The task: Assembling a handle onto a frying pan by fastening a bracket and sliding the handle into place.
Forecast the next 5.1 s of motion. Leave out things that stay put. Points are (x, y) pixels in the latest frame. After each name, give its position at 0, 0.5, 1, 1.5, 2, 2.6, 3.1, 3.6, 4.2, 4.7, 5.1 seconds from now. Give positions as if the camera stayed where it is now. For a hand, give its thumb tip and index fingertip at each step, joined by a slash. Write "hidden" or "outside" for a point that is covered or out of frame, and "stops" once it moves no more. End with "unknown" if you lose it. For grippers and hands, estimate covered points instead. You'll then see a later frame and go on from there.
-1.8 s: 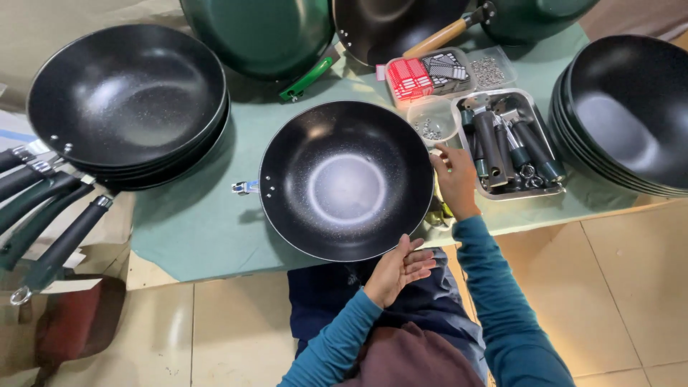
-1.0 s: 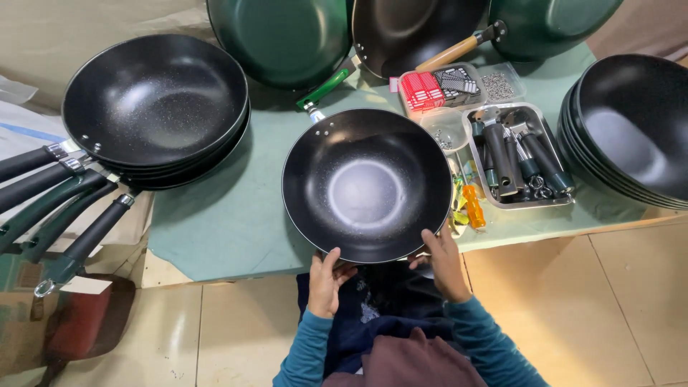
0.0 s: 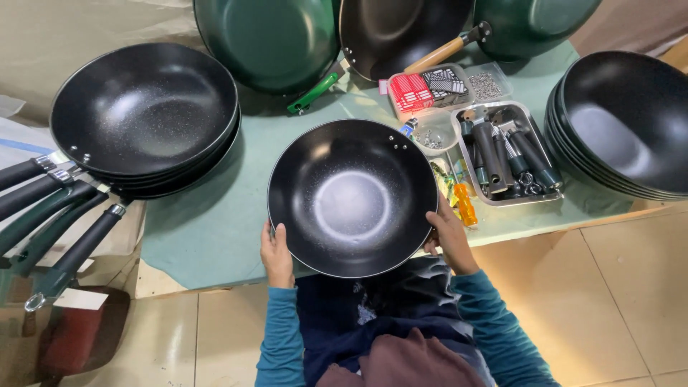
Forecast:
black tubular handle grip: (502, 158) (502, 158) (502, 158) (502, 158) (502, 158) (500, 158) (474, 173) (402, 200) (398, 214) (405, 215) (476, 223)
left hand: (278, 225)/(267, 220) (324, 246)/(306, 242) (295, 235)/(282, 227) (299, 210)/(278, 196) (510, 199)/(512, 189) (500, 202)/(504, 185) (475, 183)/(462, 171) (392, 208)/(399, 203) (401, 244)/(387, 206) (411, 241)/(399, 209) (433, 253)/(440, 235)
right hand: (427, 210)/(433, 186) (391, 256)/(397, 239) (421, 234)/(432, 214) (428, 242)/(426, 225) (519, 189)/(518, 180) (498, 177)/(511, 161) (485, 202)/(486, 184) (427, 205)/(422, 190) (393, 219)/(395, 188) (401, 234)/(407, 203) (479, 225)/(481, 208)

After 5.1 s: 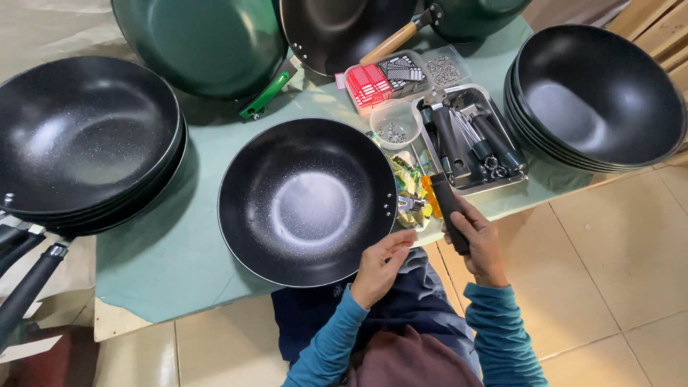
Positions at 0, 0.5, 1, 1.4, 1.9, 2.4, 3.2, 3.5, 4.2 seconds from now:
black tubular handle grip: (449, 212) (483, 221) (480, 216) (466, 216) (460, 218) (459, 214) (461, 211) (460, 209) (445, 207)
left hand: (409, 248)/(414, 229) (429, 214)/(426, 215) (414, 202)/(422, 215) (411, 203)/(422, 215) (410, 205)/(420, 215) (410, 205)/(419, 215) (410, 204)/(419, 214) (399, 204)/(408, 200) (389, 202)/(396, 195)
right hand: (452, 214)/(453, 196) (486, 234)/(498, 213) (498, 218)/(509, 207) (490, 220)/(492, 206) (486, 217)/(482, 208) (483, 213)/(480, 203) (482, 207)/(485, 199) (478, 208)/(484, 201) (457, 205)/(462, 196)

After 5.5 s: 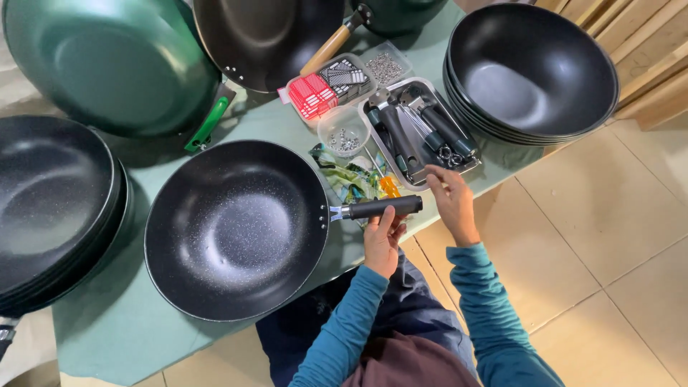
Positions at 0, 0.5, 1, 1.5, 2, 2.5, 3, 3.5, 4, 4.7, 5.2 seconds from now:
black speckled frying pan with metal bracket: (237, 230) (236, 229) (235, 228) (235, 228) (236, 228) (235, 226) (234, 226) (233, 226) (231, 226) (222, 228) (219, 229)
black tubular handle grip: (384, 207) (381, 207) (381, 206) (380, 205) (382, 204) (381, 204) (380, 202) (379, 202) (377, 202) (367, 200) (365, 200)
dark green end cap with long eye bolt: (434, 142) (430, 139) (421, 145) (461, 181) (508, 217) (468, 198) (429, 195) (429, 197) (425, 197) (411, 193) (410, 192)
left hand: (392, 207)/(391, 203) (389, 206)/(389, 203) (388, 206)/(387, 203) (385, 206)/(385, 204) (385, 207)/(384, 198) (385, 206)/(384, 200) (384, 204)/(386, 200) (384, 203)/(385, 199) (382, 204)/(383, 200) (368, 202)/(370, 202) (313, 205)/(327, 200)
right hand: (428, 176)/(427, 166) (431, 156)/(438, 144) (427, 153)/(430, 143) (473, 186)/(470, 171) (526, 217)/(511, 206) (485, 195)/(468, 185) (442, 190)/(430, 182) (441, 192)/(430, 187) (437, 191)/(428, 186) (424, 191)/(417, 179) (414, 201)/(412, 179)

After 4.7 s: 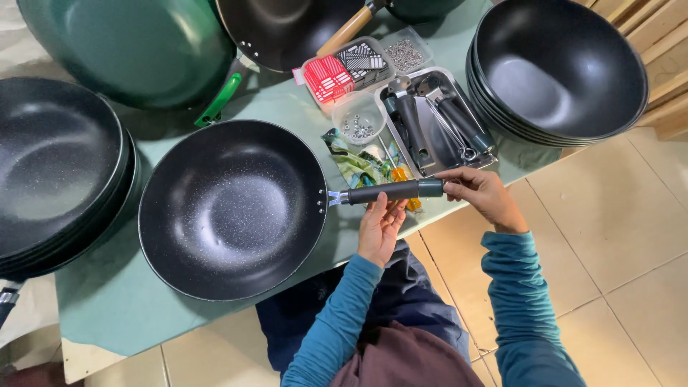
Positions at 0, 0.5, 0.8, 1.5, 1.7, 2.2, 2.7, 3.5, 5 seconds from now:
left hand: (383, 195)/(385, 194) (329, 193)/(343, 190) (331, 195)/(341, 184) (332, 195)/(341, 183) (332, 195)/(341, 183) (333, 197)/(342, 187) (333, 196)/(343, 185) (333, 195)/(343, 184) (326, 194)/(337, 183)
right hand: (444, 188)/(438, 175) (434, 197)/(433, 174) (434, 191)/(432, 170) (438, 182)/(438, 172) (441, 188)/(440, 172) (453, 184)/(442, 175) (449, 178)/(445, 176) (448, 194)/(445, 165) (439, 186)/(428, 174)

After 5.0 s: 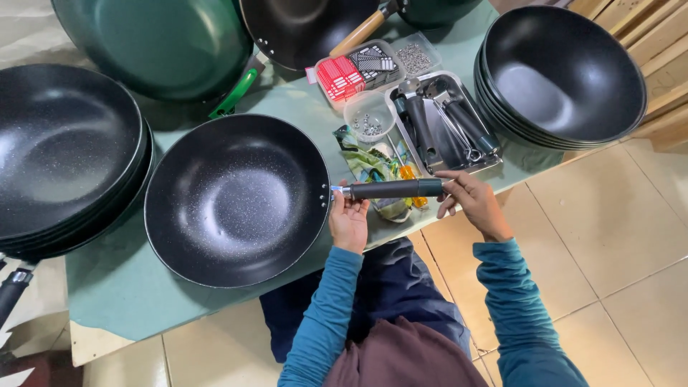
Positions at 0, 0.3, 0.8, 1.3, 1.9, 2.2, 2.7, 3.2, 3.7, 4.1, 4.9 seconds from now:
right hand: (446, 185)/(435, 173) (445, 178)/(443, 177) (451, 190)/(448, 167) (452, 180)/(444, 184) (443, 173)/(449, 193) (446, 175)/(449, 177) (445, 190)/(442, 173) (442, 191)/(440, 175) (443, 188)/(437, 181) (444, 175)/(445, 197) (445, 178)/(447, 179)

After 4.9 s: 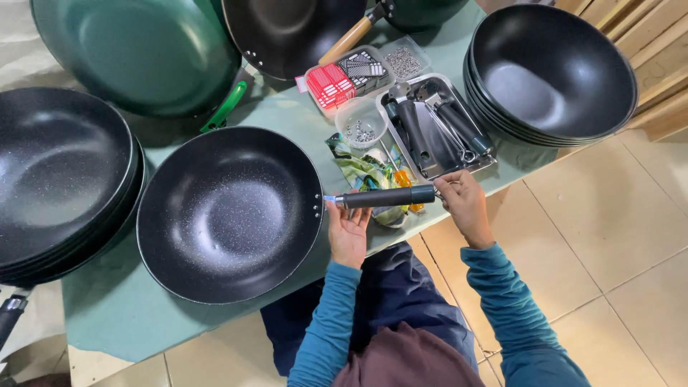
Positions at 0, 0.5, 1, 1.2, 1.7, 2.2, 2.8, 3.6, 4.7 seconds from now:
left hand: (328, 202)/(342, 193) (411, 202)/(408, 197) stops
right hand: (438, 181)/(441, 181) (436, 182)/(438, 183) (437, 185)/(431, 181) (435, 201)/(433, 176) (435, 198)/(432, 186) (435, 191)/(430, 184) (438, 200)/(436, 184) (437, 184)/(438, 174) (432, 193)/(431, 188)

